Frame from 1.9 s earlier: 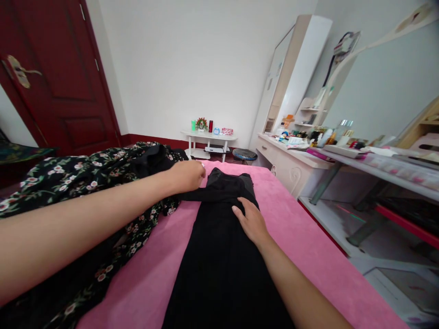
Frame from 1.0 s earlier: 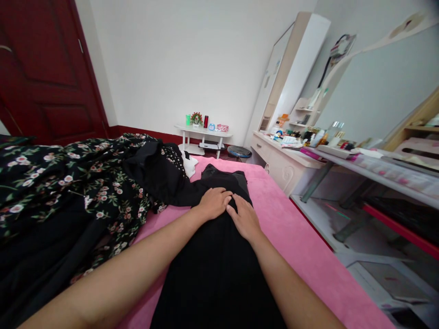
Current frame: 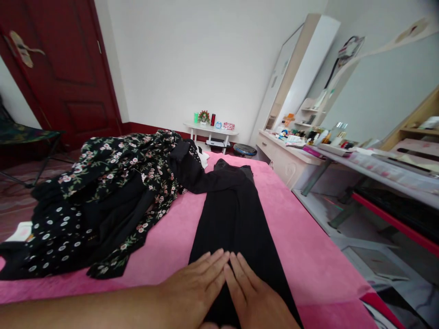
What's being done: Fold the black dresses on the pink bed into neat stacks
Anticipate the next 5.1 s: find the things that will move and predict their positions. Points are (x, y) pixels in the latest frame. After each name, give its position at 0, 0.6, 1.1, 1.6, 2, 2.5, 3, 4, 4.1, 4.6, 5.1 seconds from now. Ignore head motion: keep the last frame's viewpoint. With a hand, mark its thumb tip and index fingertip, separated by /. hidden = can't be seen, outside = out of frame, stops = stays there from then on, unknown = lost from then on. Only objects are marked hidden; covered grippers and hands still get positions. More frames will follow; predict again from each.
plain black dress with leather panels: (233, 236) (228, 228) (237, 235) (237, 235) (234, 223) (233, 212) (234, 208) (229, 235) stops
left hand: (221, 324)/(238, 273) (185, 161)/(181, 145) (266, 164)/(269, 174) (253, 221)/(249, 221) (233, 194)/(229, 183) (226, 186)/(227, 179) (228, 191)/(235, 186) (231, 194)/(234, 193) (232, 193)/(234, 194) (237, 195)/(239, 186) (250, 214)/(247, 195)
right hand: (221, 316)/(221, 275) (232, 193)/(236, 183) (261, 183)/(254, 181) (250, 191)/(251, 183) (246, 189)/(245, 186) (247, 172)/(246, 167) (237, 169)/(241, 168) (252, 200)/(246, 186) (261, 220)/(248, 204) (268, 279)/(247, 261) (259, 262)/(243, 240)

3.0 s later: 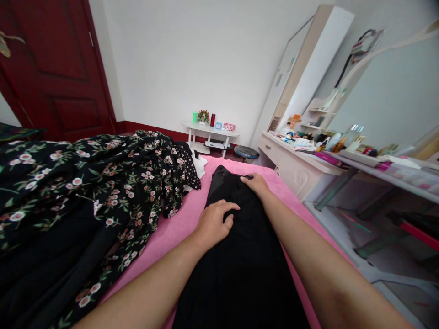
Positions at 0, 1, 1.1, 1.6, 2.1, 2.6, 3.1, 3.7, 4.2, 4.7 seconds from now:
plain black dress with leather panels: (240, 249) outside outside outside outside (243, 257) (243, 239) (242, 250) stops
left hand: (231, 216)/(240, 209) (236, 222)/(239, 220) (237, 223)/(240, 222) (245, 230)/(247, 213) (264, 259)/(258, 223) (249, 214)/(240, 195) (238, 205)/(244, 197) (236, 203)/(232, 194) (235, 216)/(232, 196) outside/(215, 300)
right hand: (241, 180)/(245, 179) (266, 232)/(257, 211) (284, 276)/(263, 248) outside outside (253, 188)/(250, 183) (250, 181)/(245, 179) (246, 179)/(252, 176) (266, 221)/(266, 208) outside

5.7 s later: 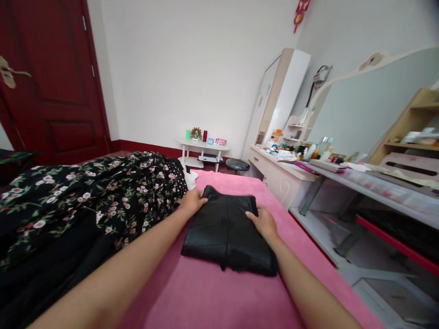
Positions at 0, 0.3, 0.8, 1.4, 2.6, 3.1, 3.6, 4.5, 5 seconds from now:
plain black dress with leather panels: (228, 230) (228, 232) (228, 235) (228, 235) (226, 200) (223, 197) (224, 200) (225, 191) (229, 190)
left hand: (210, 196)/(204, 198) (206, 200)/(201, 201) (232, 181)/(236, 176) (224, 188)/(225, 175) unknown
right hand: (248, 206)/(253, 203) (248, 211)/(255, 208) (239, 174)/(245, 162) (239, 189)/(245, 174) (255, 204)/(253, 197) (241, 200)/(243, 191) (245, 206)/(251, 202) unknown

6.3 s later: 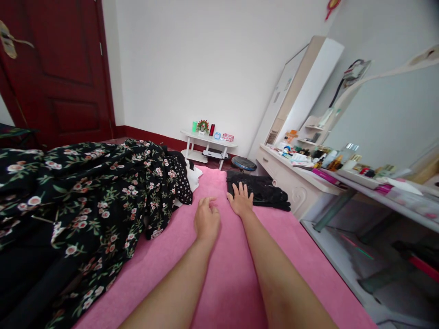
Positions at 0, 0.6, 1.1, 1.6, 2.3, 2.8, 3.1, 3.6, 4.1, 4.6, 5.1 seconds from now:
black floral dress: (96, 190) (96, 190) (96, 190) (96, 190) (54, 197) (164, 178) (205, 226) (218, 226) (227, 234) (260, 246) (255, 251)
left hand: (212, 209)/(216, 200) (221, 216)/(220, 202) (229, 225)/(227, 212) (191, 183)/(195, 168) (149, 156)/(142, 154) (257, 159)/(247, 160) (278, 277)/(274, 248) (204, 209)/(200, 196) (229, 208)/(228, 211) (224, 238)/(220, 212) (244, 231)/(241, 184)
right hand: (230, 192)/(235, 183) (228, 216)/(236, 207) (233, 226)/(236, 214) (245, 224)/(239, 221) (244, 225)/(239, 223) (281, 218)/(272, 215) (290, 221)/(282, 219) (257, 219)/(255, 216) (217, 234)/(219, 216) (326, 222)/(325, 213) (278, 207)/(271, 204)

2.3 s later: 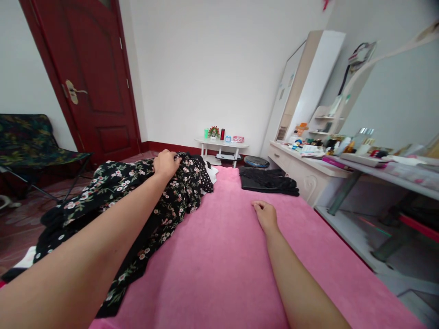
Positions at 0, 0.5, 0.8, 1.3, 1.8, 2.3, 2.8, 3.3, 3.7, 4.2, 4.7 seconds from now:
black floral dress: (134, 187) (197, 168) (225, 205) (234, 204) (240, 206) (265, 214) (259, 211) (229, 198) (235, 193) (265, 183) (265, 180)
left hand: (182, 159)/(176, 158) (256, 151)/(250, 154) (282, 236)/(279, 217) (222, 192)/(219, 184) (240, 187)/(240, 190) (239, 209)/(234, 194) (251, 200)/(246, 170) (218, 166)/(212, 166) (216, 167)/(210, 166) (217, 151)/(210, 147) (228, 96)/(223, 88)
right hand: (255, 205)/(251, 204) (283, 195)/(276, 195) (290, 197)/(285, 197) (263, 196)/(262, 196) (233, 206)/(234, 196) (318, 194)/(319, 188) (274, 182)/(271, 182) (239, 212)/(245, 198) (266, 187)/(267, 190) (371, 178)/(376, 181) unknown

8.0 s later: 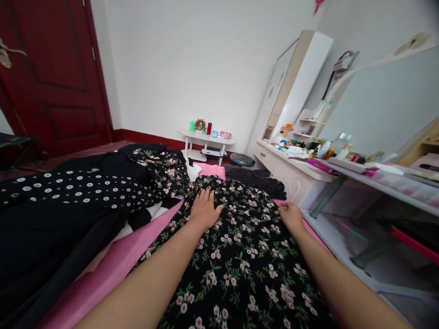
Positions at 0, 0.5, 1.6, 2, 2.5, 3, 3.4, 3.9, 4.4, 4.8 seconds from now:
black floral dress: (238, 257) (236, 246) (228, 253) (227, 252) (222, 258) (215, 274) (225, 288) (222, 296) (226, 260) (225, 262)
left hand: (222, 205)/(213, 192) (222, 205)/(215, 193) (203, 187)/(203, 175) (208, 186)/(208, 181) (190, 207)/(200, 202) (189, 212)/(198, 213) (209, 233)/(212, 210) (173, 272)/(185, 276) (211, 171)/(213, 156) (216, 216)/(212, 203)

